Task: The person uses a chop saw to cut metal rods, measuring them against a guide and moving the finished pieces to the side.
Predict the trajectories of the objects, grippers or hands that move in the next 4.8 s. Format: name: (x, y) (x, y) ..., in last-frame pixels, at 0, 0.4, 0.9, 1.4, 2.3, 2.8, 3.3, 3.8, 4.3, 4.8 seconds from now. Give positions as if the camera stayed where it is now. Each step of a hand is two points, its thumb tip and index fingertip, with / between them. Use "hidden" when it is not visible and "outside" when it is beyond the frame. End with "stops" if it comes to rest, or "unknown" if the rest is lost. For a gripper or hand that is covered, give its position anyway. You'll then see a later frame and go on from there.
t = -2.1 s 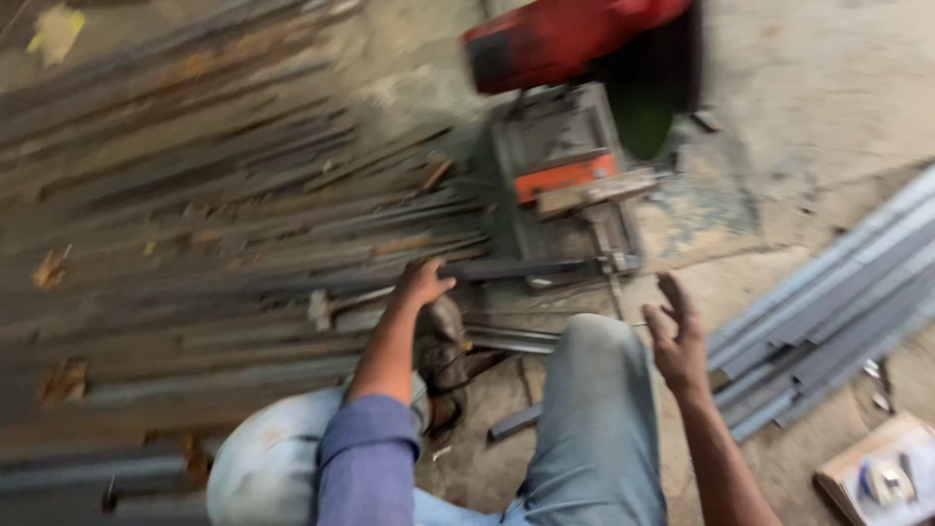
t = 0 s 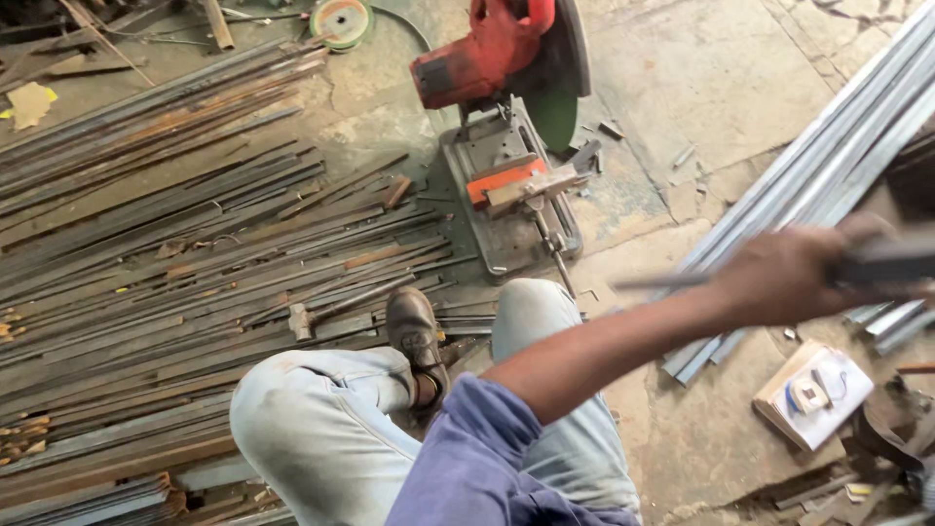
long grey steel angle bar: (855, 269) (865, 204) (599, 274) (588, 287) (582, 280) (586, 280) (584, 285) stops
red chop saw with hinged cutting head: (508, 61) (508, 61) (503, 48) (500, 52) (495, 45) (511, 64) (510, 75) (516, 80) stops
left hand: (873, 297)/(878, 241) (630, 245)/(622, 216) (522, 14)/outside outside outside (539, 17)/outside (543, 40)/(522, 1) (548, 62)/(529, 24) (552, 67)/(536, 35) (553, 76)/(537, 44)

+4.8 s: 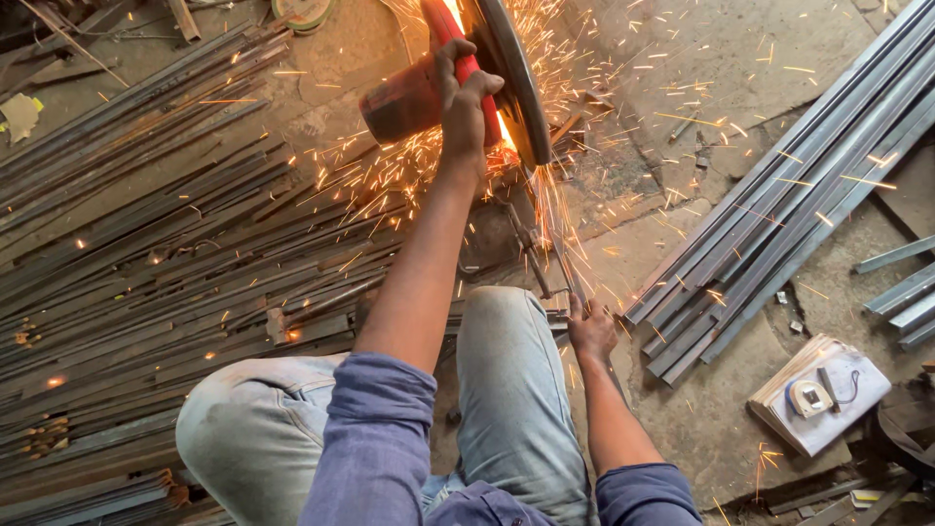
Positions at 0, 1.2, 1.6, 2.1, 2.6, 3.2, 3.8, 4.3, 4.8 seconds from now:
long grey steel angle bar: (576, 288) (579, 290) (576, 297) (574, 296) (583, 296) (578, 294) (587, 301) (583, 299) (570, 336)
red chop saw with hinged cutting head: (467, 85) (446, 52) (450, 78) (438, 70) (428, 54) (444, 47) (443, 39) stops
left hand: (493, 82)/(474, 46) outside (475, 51)/(453, 8) (455, 24)/outside outside outside outside outside outside
right hand: (573, 297)/(586, 307) (590, 341)/(606, 334) (593, 363)/(611, 360) (596, 374)/(610, 370) (610, 391)/(617, 390) (616, 396)/(622, 402) (615, 391)/(623, 394) (608, 389)/(620, 388) (590, 394)/(606, 388)

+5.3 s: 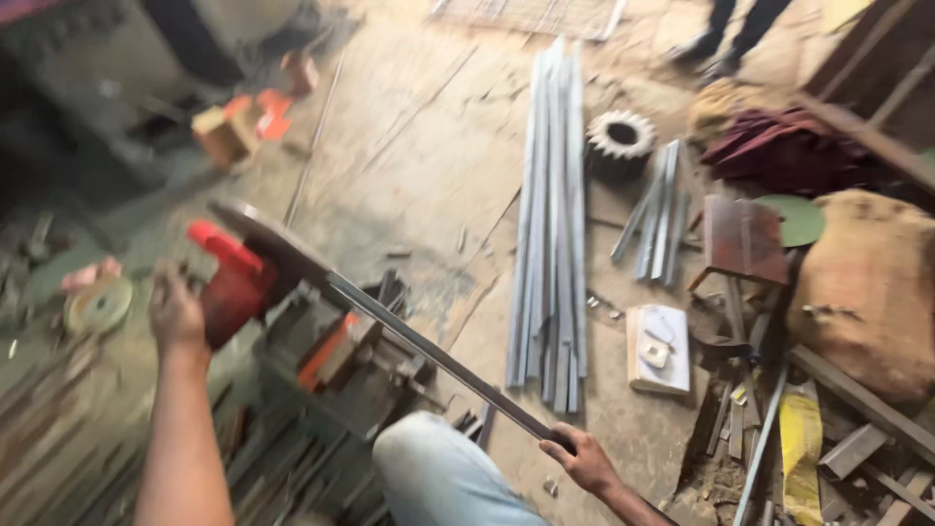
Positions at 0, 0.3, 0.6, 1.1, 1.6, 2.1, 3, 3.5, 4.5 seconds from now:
long grey steel angle bar: (467, 377) (622, 182) (906, 213) (656, 368) (517, 424) (507, 412) (483, 411) stops
red chop saw with hinged cutting head: (251, 281) (251, 281) (251, 281) (251, 281) (251, 281) (251, 281) (251, 281) (272, 274) (289, 293)
left hand: (171, 268)/(190, 260) (235, 302)/(259, 305) (388, 338)/(406, 355) (438, 342)/(462, 328) (456, 363)/(461, 372) (483, 368)/(462, 370) (248, 276)/(227, 267) (244, 223)/(246, 224) (309, 267)/(280, 247)
right hand: (548, 442)/(551, 438) (656, 275)/(650, 269) outside (891, 364)/(843, 350) (688, 483)/(663, 479) (641, 468)/(615, 468) (524, 451)/(540, 451) (513, 450)/(537, 467) (501, 439)/(524, 458)

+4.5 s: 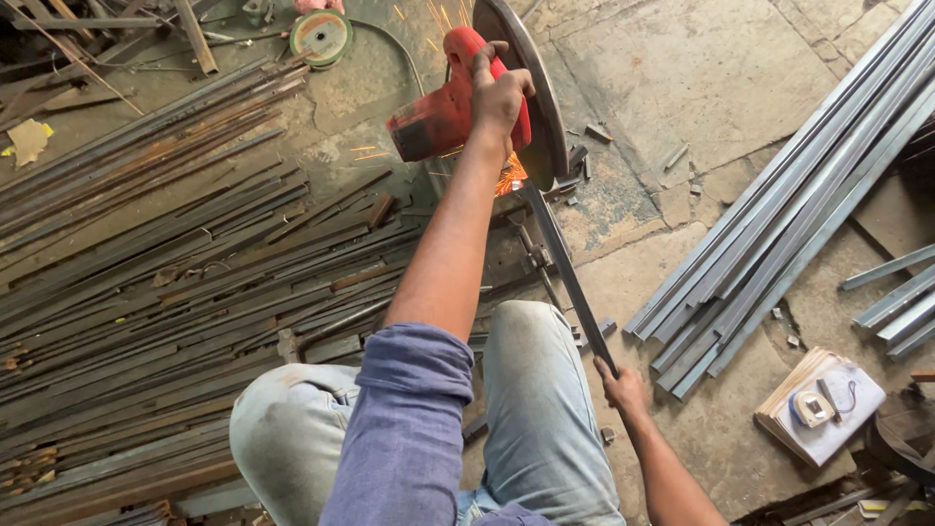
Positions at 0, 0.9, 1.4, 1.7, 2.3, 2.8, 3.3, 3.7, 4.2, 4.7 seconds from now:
long grey steel angle bar: (584, 314) (578, 300) (578, 301) (577, 297) (578, 297) (578, 298) (577, 297) (577, 296) (594, 332) (617, 325)
red chop saw with hinged cutting head: (488, 105) (489, 105) (490, 106) (492, 106) (493, 107) (493, 108) (496, 108) (494, 108) (484, 81) (488, 81)
left hand: (525, 86)/(505, 47) (527, 85)/(519, 59) (526, 88)/(515, 62) (531, 90)/(521, 68) (533, 97)/(523, 75) (536, 101)/(525, 80) (539, 106)/(526, 83) (535, 109)/(524, 85) (508, 32)/(491, 4) (513, 30)/outside
right hand: (593, 354)/(602, 381) (572, 316)/(583, 315) (570, 316)/(584, 318) (571, 315)/(582, 315) (572, 315)/(581, 310) (571, 314)/(582, 316) (571, 313)/(581, 312) (570, 315)/(581, 315) (611, 409)/(643, 399) (651, 435)/(636, 444)

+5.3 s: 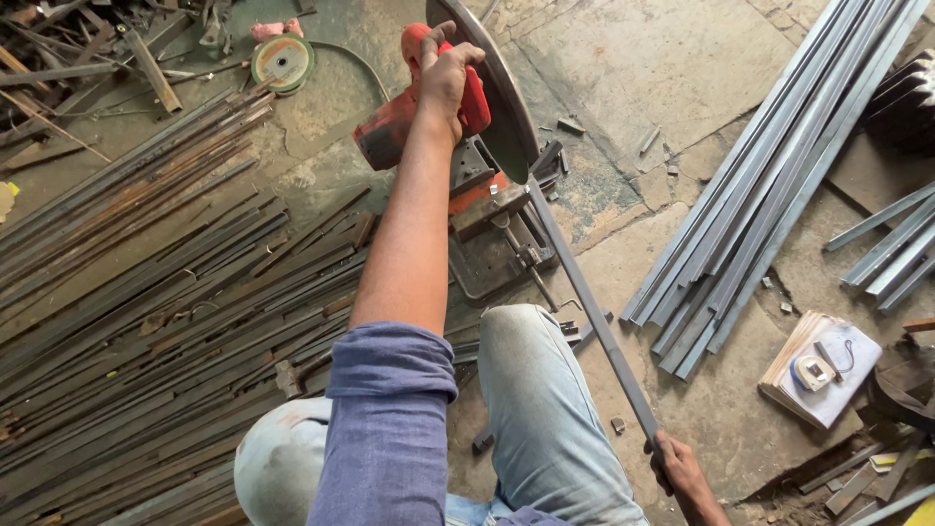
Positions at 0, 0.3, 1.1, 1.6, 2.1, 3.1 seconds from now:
long grey steel angle bar: (600, 324) (596, 327) (649, 343) (847, 239) (917, 132) (917, 132)
left hand: (474, 57)/(452, 27) (472, 55)/(449, 25) (455, 62)/(433, 30) (450, 69)/(429, 39) (453, 71)/(427, 43) (469, 80)/(472, 79)
right hand: (654, 426)/(641, 448) (656, 436)/(640, 455) (667, 416)/(651, 430) (882, 171)/(918, 161) (676, 321)/(674, 312) (846, 288)/(881, 239)

